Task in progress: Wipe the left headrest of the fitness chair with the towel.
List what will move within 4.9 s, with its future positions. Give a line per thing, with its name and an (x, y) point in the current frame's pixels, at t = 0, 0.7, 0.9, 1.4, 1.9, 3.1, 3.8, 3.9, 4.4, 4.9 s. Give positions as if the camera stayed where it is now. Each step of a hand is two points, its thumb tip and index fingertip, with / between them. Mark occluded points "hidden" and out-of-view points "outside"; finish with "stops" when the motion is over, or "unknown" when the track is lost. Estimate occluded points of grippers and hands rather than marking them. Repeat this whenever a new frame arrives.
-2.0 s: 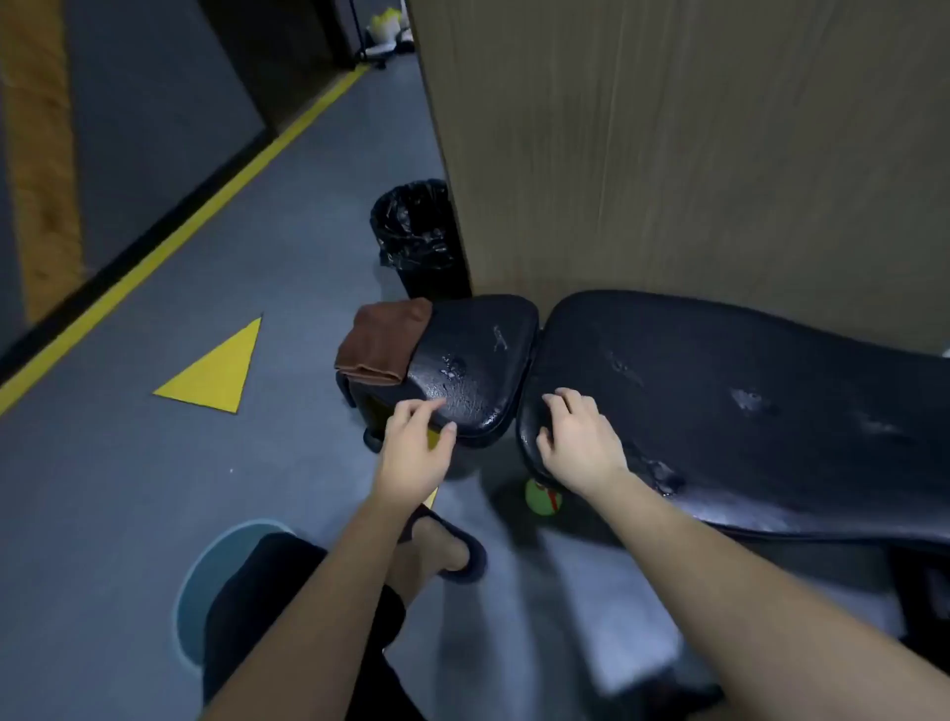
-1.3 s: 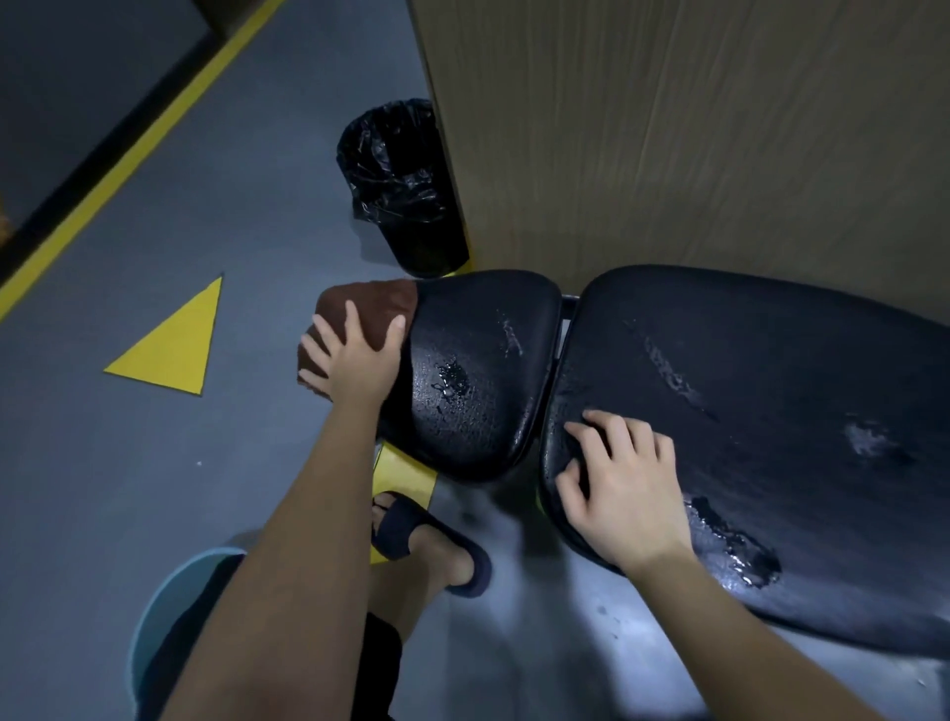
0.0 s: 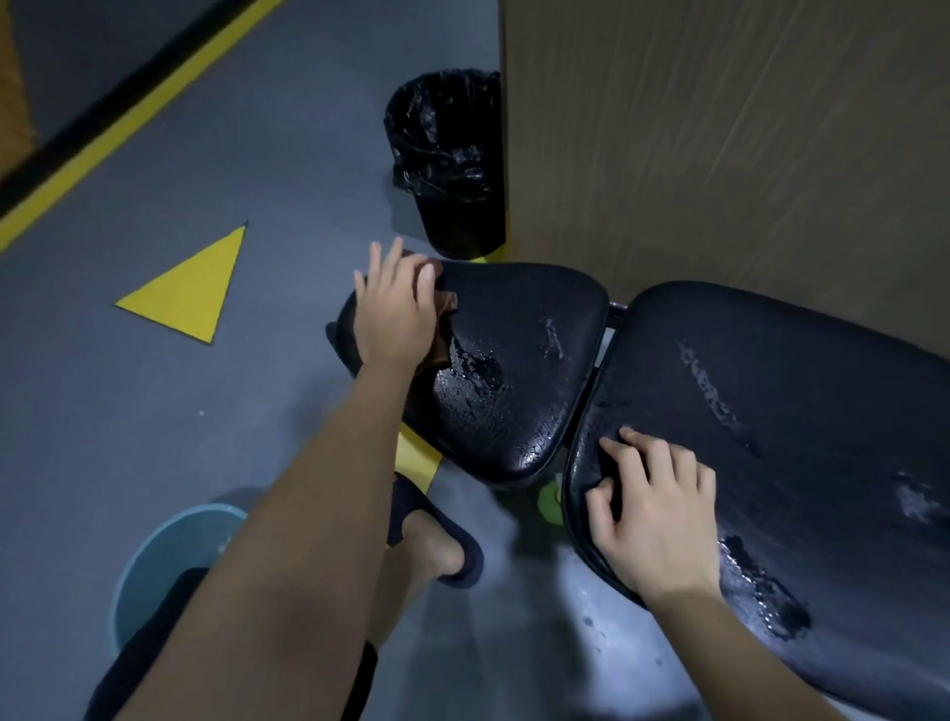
brown towel: (423, 315) (485, 417) (450, 340) (485, 341) (524, 458) (537, 461) (537, 309) (540, 317) (525, 464) (450, 311)
left hand: (423, 269)/(425, 269) (471, 381)/(465, 358) (438, 305)/(445, 295) (486, 315)/(496, 294) (512, 431)/(522, 405) (513, 431)/(518, 393) (572, 259)/(571, 256) (576, 272)/(575, 268) (525, 427)/(525, 395) (440, 264)/(437, 259)

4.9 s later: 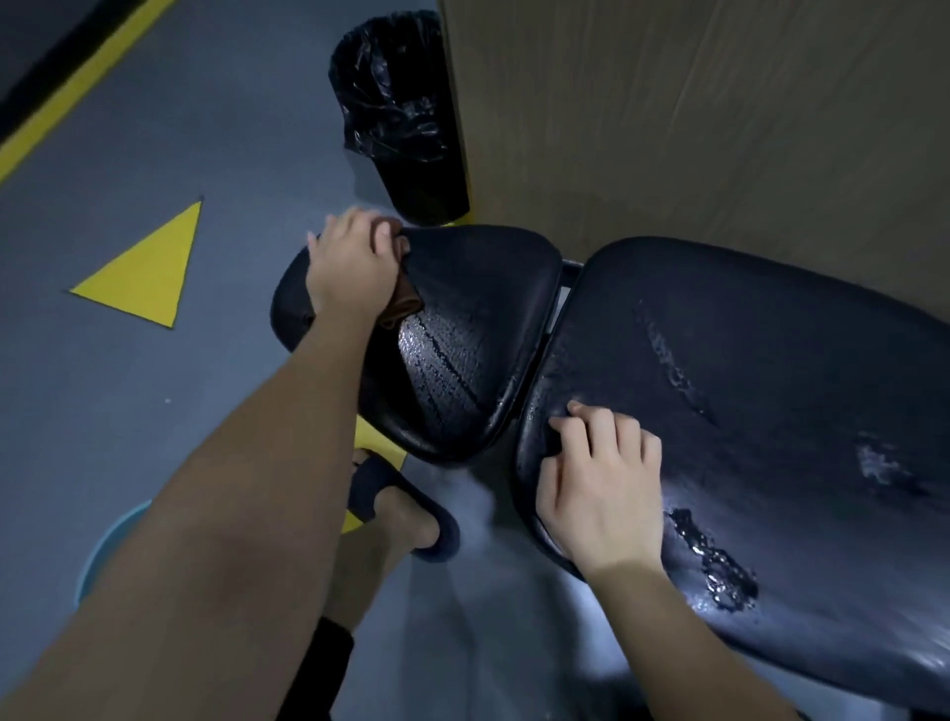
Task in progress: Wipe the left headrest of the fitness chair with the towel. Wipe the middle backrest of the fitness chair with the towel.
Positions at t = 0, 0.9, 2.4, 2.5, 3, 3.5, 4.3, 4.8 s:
brown towel: (389, 282) (467, 414) (631, 403) (636, 360) (664, 318) (680, 484) (711, 340) (695, 562)
left hand: (377, 230)/(377, 225) (462, 402)/(448, 334) (662, 395)/(667, 344) (666, 343)/(672, 301) (703, 314)/(719, 275) (711, 479)/(756, 428) (751, 336)/(786, 299) (745, 567)/(732, 493)
right hand: (564, 458)/(567, 430) (820, 557)/(797, 520) (810, 559)/(796, 527) (808, 558)/(795, 525) (806, 555)/(797, 530) (811, 559)/(804, 537) (804, 551)/(803, 533) (874, 594)/(827, 559)

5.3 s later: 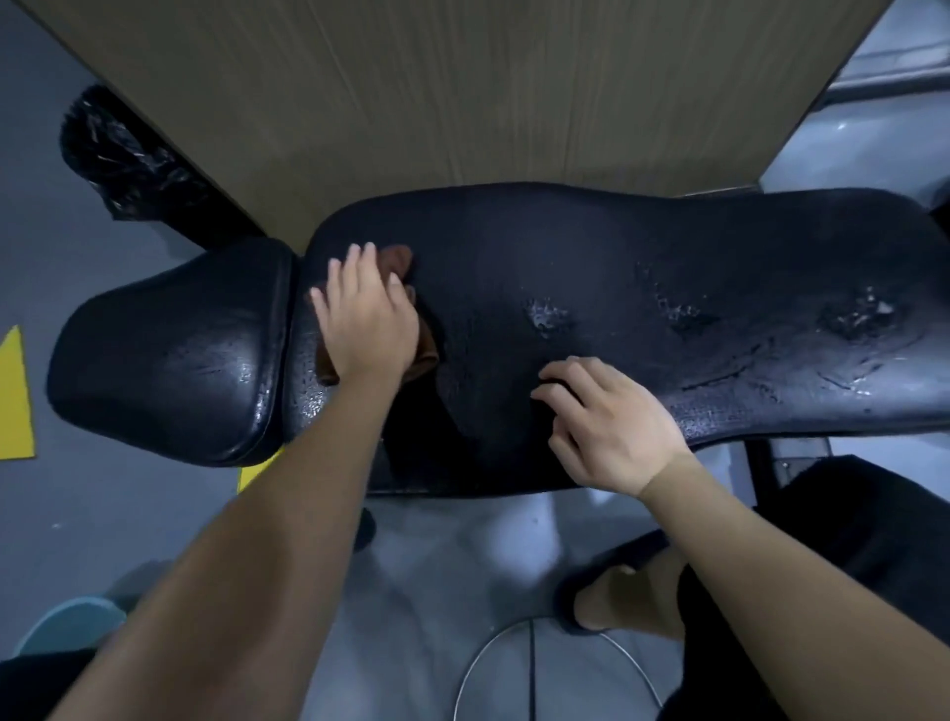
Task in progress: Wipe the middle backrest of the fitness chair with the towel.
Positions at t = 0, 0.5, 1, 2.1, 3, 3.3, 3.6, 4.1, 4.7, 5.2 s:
brown towel: (383, 320) (437, 355) (494, 426) (525, 419) (545, 247) (572, 391) (564, 436) (610, 272) (638, 342) (644, 371)
left hand: (386, 280)/(363, 248) (458, 325)/(428, 292) (508, 405)/(478, 352) (533, 410)/(567, 362) (591, 194)/(591, 192) (609, 353)/(605, 326) (601, 415)/(592, 375) (660, 230)/(662, 207) (687, 307)/(689, 274) (691, 335)/(677, 302)
right hand: (564, 418)/(550, 391) (561, 427)/(547, 392) (648, 401)/(641, 371) (646, 408)/(645, 370) (641, 407)/(646, 363) (656, 399)/(655, 368) (731, 372)/(733, 362) (757, 362)/(767, 335) (770, 362)/(779, 338) (768, 360)/(781, 338)

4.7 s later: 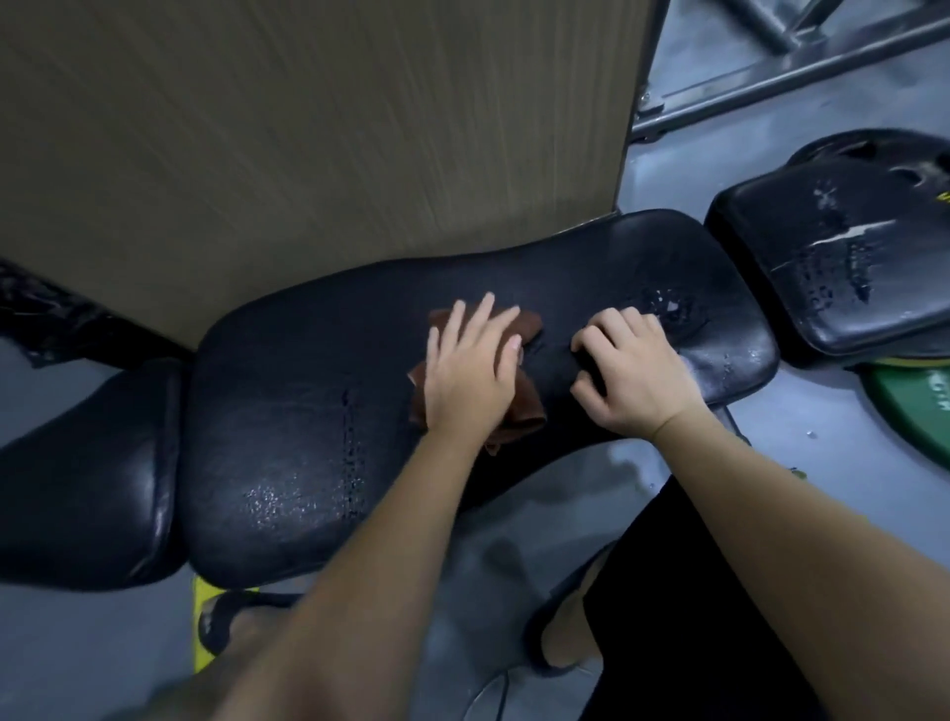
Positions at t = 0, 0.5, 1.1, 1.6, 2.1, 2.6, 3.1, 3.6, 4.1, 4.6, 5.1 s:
brown towel: (482, 379) (491, 404) (519, 307) (522, 414) (495, 381) (496, 304) (622, 377) (488, 298) (677, 371) (587, 264) (644, 280)
left hand: (510, 341)/(511, 312) (517, 364)/(508, 338) (553, 273)/(549, 250) (471, 364)/(448, 321) (422, 414)/(400, 376) (420, 414)/(400, 373) (423, 416)/(400, 380) (422, 412)/(398, 372) stops
right hand: (588, 372)/(593, 350) (587, 370)/(593, 349) (589, 371)/(598, 351) (578, 339)/(576, 329) (490, 387)/(509, 329) (487, 302)/(518, 265) (629, 379)/(652, 330) (469, 291)/(507, 256) (676, 369)/(701, 329) (571, 254)/(601, 206) (630, 279)/(641, 261)

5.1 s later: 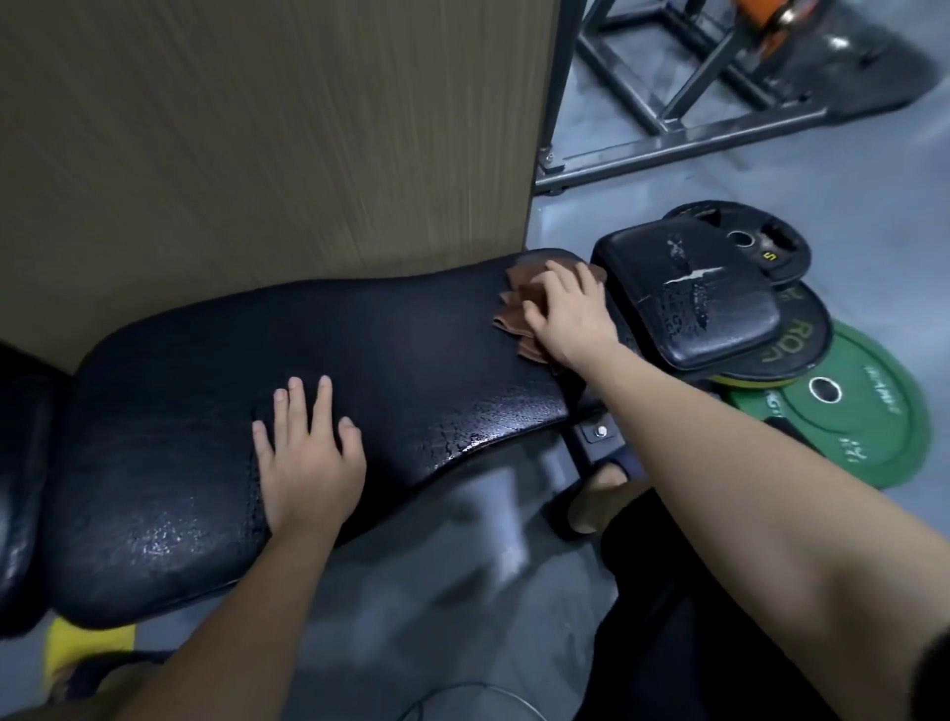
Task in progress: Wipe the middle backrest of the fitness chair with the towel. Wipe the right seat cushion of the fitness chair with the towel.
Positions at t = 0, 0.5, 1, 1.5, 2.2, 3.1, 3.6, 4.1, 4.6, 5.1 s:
brown towel: (540, 306) (462, 408) (580, 364) (517, 384) (739, 323) (701, 324) (693, 249) (683, 318) (623, 238) (714, 315)
left hand: (339, 425)/(315, 385) (337, 424)/(312, 383) (338, 421)/(314, 380) (362, 406)/(338, 394) (528, 358)/(496, 326) (532, 363)/(499, 326) (529, 361)/(497, 324) stops
right hand: (528, 305)/(538, 291) (438, 432)/(450, 404) (557, 357)/(568, 347) (509, 410)/(510, 391) (736, 285)/(753, 277) (675, 313)/(692, 290) (678, 241)/(698, 218) (669, 304)/(678, 277) (601, 243)/(600, 232) (700, 300)/(706, 281)

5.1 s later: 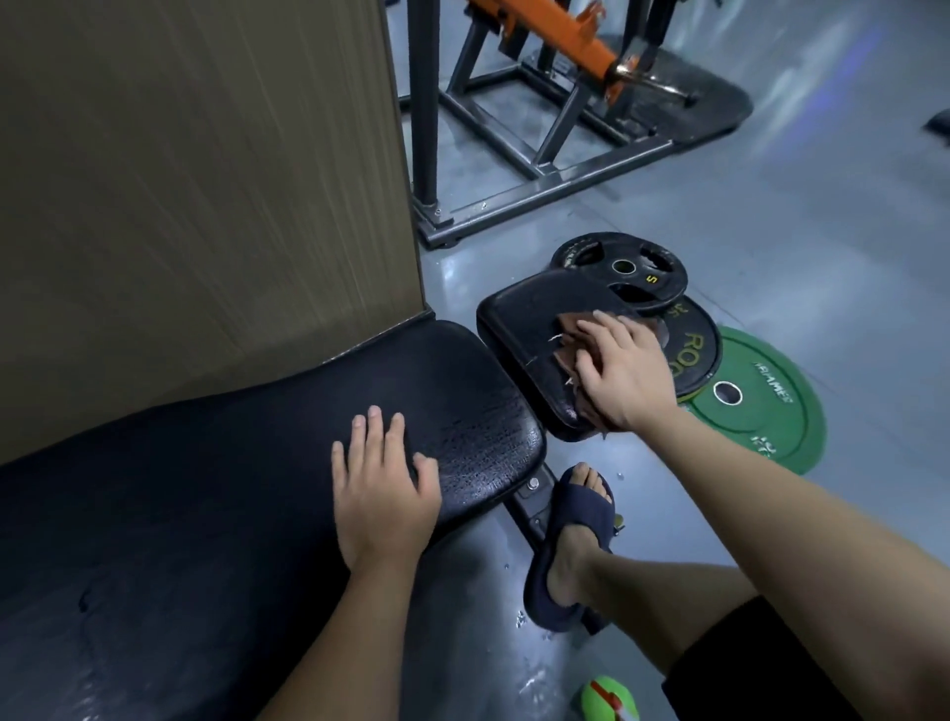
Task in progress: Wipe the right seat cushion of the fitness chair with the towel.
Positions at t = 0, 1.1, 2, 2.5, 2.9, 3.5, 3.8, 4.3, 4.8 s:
brown towel: (601, 364) (583, 393) (560, 347) (495, 304) (513, 294) (490, 312) (559, 278) (629, 328) (581, 281)
left hand: (412, 458)/(388, 422) (415, 458)/(392, 419) (421, 446)/(395, 402) (432, 438)/(397, 392) stops
right hand: (584, 353)/(588, 330) (560, 390)/(565, 359) (543, 349)/(578, 310) (472, 310)/(489, 299) (472, 284)/(505, 279) (448, 305)/(484, 303) (523, 263)/(549, 262) (601, 298)/(642, 318) (561, 256)/(590, 279)

